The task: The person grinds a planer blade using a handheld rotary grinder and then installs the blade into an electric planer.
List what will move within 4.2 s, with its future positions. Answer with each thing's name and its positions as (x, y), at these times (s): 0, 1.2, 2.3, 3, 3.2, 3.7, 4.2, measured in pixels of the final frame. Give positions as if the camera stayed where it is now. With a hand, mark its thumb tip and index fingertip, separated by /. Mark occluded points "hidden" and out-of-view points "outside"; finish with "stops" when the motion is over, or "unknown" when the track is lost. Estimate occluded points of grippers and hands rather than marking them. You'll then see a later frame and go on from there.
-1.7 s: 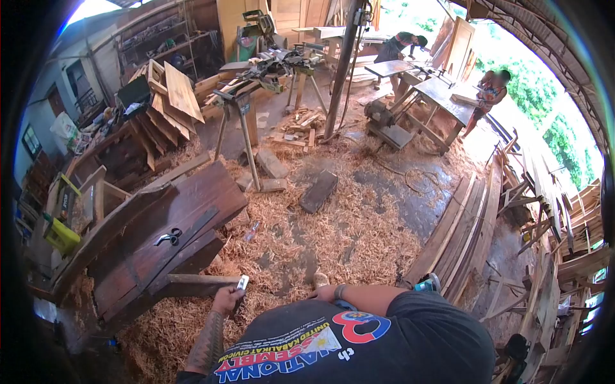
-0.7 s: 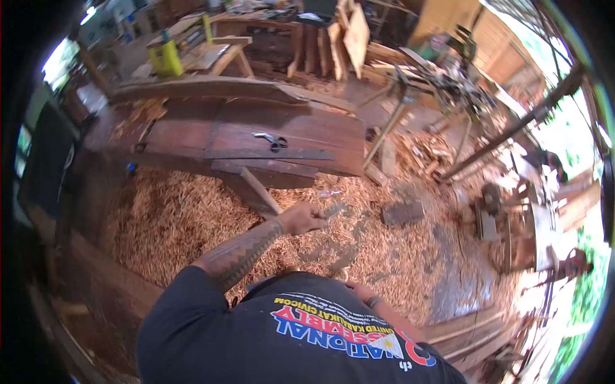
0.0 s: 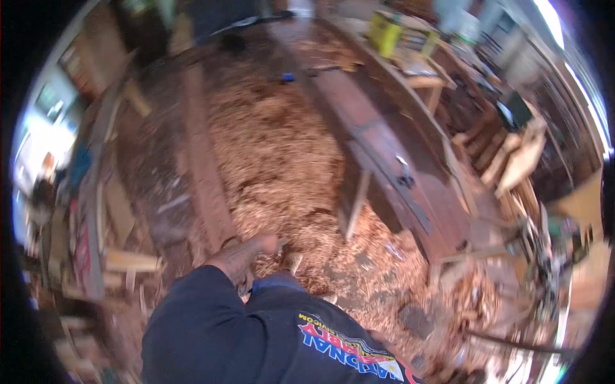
slotted metal planer blade: (282, 244) hidden (107, 195) (87, 194) stops
slotted metal planer blade: hidden hidden hidden hidden (87, 187) (88, 188) (83, 173)
left hand: (276, 255)/(272, 251) (186, 256)/(183, 261) (104, 190)/(107, 193) (86, 189)/(89, 191) (82, 189)/(85, 189) (83, 195)/(87, 194) (82, 180)/(83, 180)
right hand: (357, 332)/(355, 333) (279, 182)/(273, 189) (178, 125)/(181, 127) (109, 149)/(110, 151) (92, 147)/(94, 151) (84, 142)/(84, 143) (87, 154)/(86, 153)

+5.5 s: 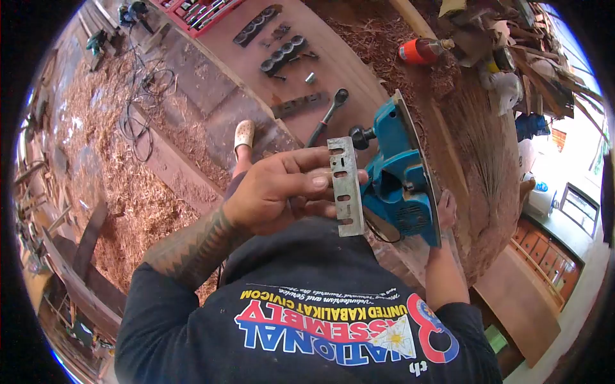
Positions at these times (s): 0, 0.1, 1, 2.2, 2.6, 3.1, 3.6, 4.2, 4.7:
slotted metal planer blade: (299, 105) (299, 105) (299, 105) (299, 105) (299, 105) (302, 105) (428, 137) (495, 254) (477, 335)
slotted metal planer blade: (346, 187) (344, 189) hidden (229, 61) stops
left hand: (326, 179)/(346, 154) (322, 183)/(343, 158) (332, 176)/(330, 160) (216, 59)/(217, 58) (247, 94)/(250, 98) (272, 115)/(277, 121) (355, 138)/(366, 150) (436, 253)/(423, 246) (436, 291)/(439, 332)

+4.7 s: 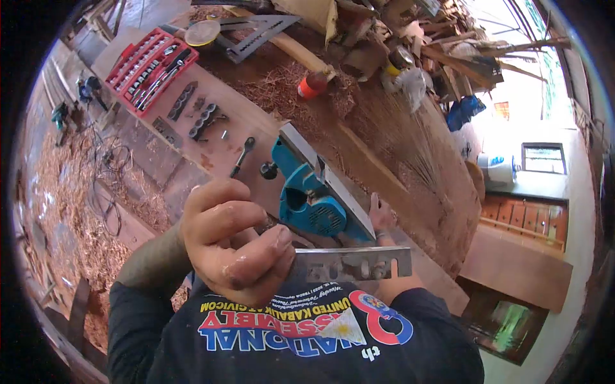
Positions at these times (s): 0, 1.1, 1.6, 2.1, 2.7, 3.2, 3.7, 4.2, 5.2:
slotted metal planer blade: (348, 264) (337, 249) (338, 250) (338, 267) (355, 244) (349, 232) (339, 235) (338, 245) (345, 263)
left hand: (281, 230)/(283, 253) (287, 223)/(292, 225) (288, 219)/(295, 222) (282, 245)/(286, 243) (302, 214)/(306, 218) (311, 197)/(313, 196) (330, 202)/(327, 200) (330, 209)/(325, 208) (336, 296)/(350, 228)

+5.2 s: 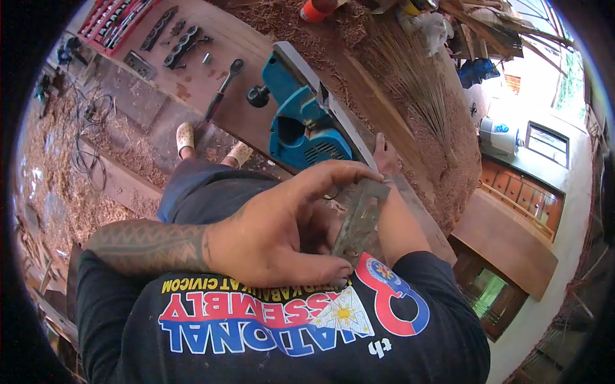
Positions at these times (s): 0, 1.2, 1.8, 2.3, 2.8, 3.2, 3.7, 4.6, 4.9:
slotted metal planer blade: (357, 226) (360, 225) (360, 230) (356, 230) (359, 230) (362, 231) (289, 179) (49, 166) (43, 168)
left hand: (343, 274)/(367, 176) (348, 269)/(372, 175) (346, 274)/(370, 180) (344, 274)/(368, 181) (346, 273)/(373, 181) (346, 278)/(374, 181) (286, 236)/(299, 134) (43, 194)/(60, 124) (38, 203)/(52, 128)
right hand: (379, 133)/(383, 143) (379, 134)/(381, 142) (379, 134)/(379, 143) (380, 135)/(380, 142) (379, 134)/(379, 142) (379, 134)/(379, 142) (389, 127)/(384, 134) (133, 82)/(139, 67) (132, 71)/(138, 62)

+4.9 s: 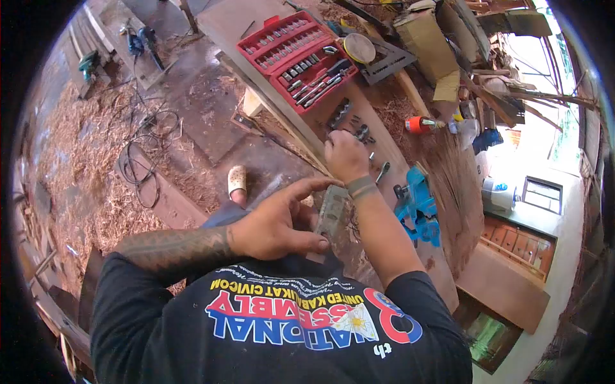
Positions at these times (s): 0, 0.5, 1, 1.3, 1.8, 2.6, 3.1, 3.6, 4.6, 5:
slotted metal planer blade: (330, 219) (350, 219) (364, 226) (347, 216) (215, 168) (199, 182) (204, 224) (162, 196) (97, 139) (130, 35)
slotted metal planer blade: (328, 137) (401, 161) (428, 183) (398, 173) (328, 133) stops
left hand: (323, 249)/(337, 186) (338, 255)/(364, 185) (342, 261)/(377, 191) (323, 242)/(355, 182) (213, 179)/(219, 151) (202, 195)/(198, 165) (212, 236)/(195, 213) (192, 267)/(179, 258) (99, 147)/(96, 130) (128, 41)/(131, 39)
right hand: (326, 143)/(333, 138) (395, 180)/(398, 173) (400, 213)/(416, 194) (385, 186)/(393, 176) (332, 138)/(333, 134) (359, 205)/(343, 187) (482, 355)/(463, 344) unknown

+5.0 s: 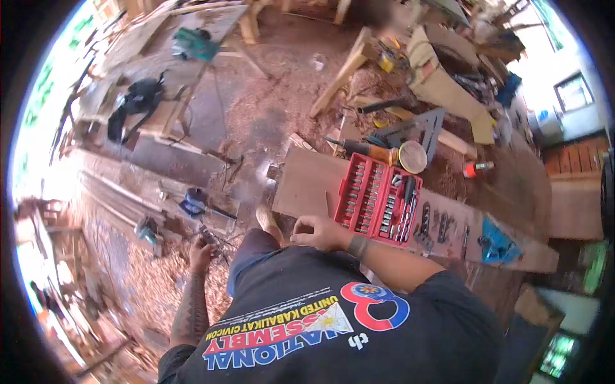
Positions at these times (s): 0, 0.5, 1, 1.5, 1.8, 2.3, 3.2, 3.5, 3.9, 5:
slotted metal planer blade: (208, 238) (258, 130) (327, 132) (325, 140) (322, 139) (315, 127) (345, 144) (354, 128) (355, 121) (261, 117)
orange and black angle grinder with yellow-rimmed disc: (381, 154) (381, 154) (381, 154) (381, 154) (381, 154) (381, 154) (381, 154) (381, 154) (380, 148) (361, 158)
left hand: (212, 244)/(211, 240) (261, 128)/(265, 128) (325, 135)/(329, 135) (326, 143)/(329, 141) (324, 147)/(325, 148) (314, 132)/(314, 132) (338, 149)/(340, 149) (342, 133)/(351, 135) (338, 120)/(351, 125) (257, 124)/(268, 119)
right hand: (293, 240)/(295, 237) (282, 190)/(288, 192) (301, 239)/(308, 238) (282, 276)/(283, 279) (270, 296)/(274, 301) (308, 251)/(313, 248) (314, 165)/(309, 165) (340, 151)/(331, 142) (379, 141)/(373, 134) (385, 146)/(379, 142)

